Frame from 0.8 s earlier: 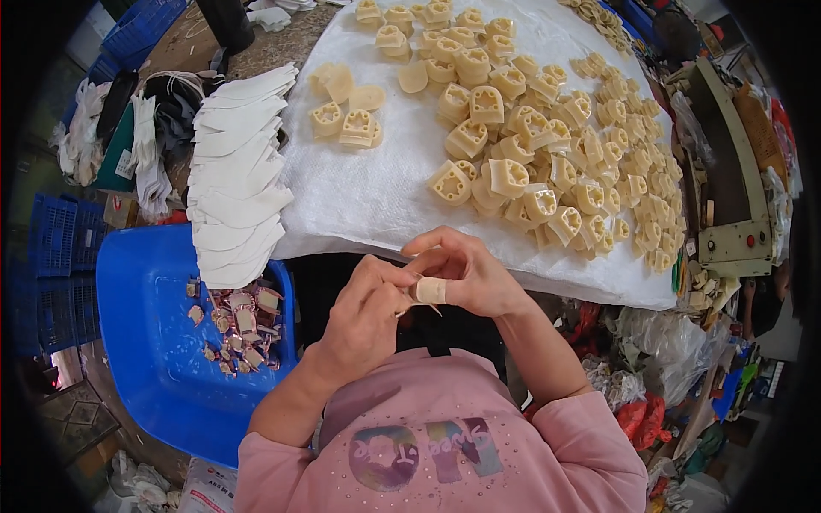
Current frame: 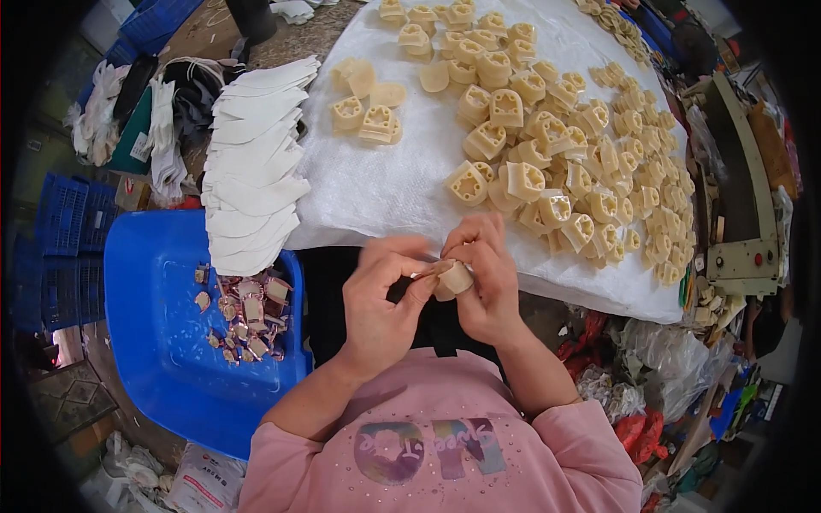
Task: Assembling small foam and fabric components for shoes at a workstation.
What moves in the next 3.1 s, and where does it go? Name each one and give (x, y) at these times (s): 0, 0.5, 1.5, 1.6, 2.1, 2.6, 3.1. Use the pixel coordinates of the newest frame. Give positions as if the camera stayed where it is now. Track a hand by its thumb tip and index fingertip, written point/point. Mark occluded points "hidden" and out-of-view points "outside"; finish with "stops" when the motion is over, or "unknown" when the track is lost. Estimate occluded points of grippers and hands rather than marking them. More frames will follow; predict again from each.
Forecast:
beige plastic shoe heel block: (443, 278) (446, 262) (437, 296) (431, 285) (424, 272) (430, 271) (424, 281)
shiny pink wrapping strip: (425, 271) (428, 275) (424, 283) (421, 268) (408, 270) (424, 268) (417, 300)
left hand: (434, 276)/(427, 267) (410, 320)/(417, 244) (426, 291)/(428, 238) (419, 275)/(420, 228) (377, 251)/(414, 215) (443, 300)/(412, 222) (426, 293)/(426, 256)
right hand: (445, 268)/(445, 260) (446, 278)/(457, 224) (436, 293)/(410, 272) (433, 295)/(410, 260) (441, 272)/(420, 240) (428, 270)/(427, 254) (434, 268)/(441, 266)

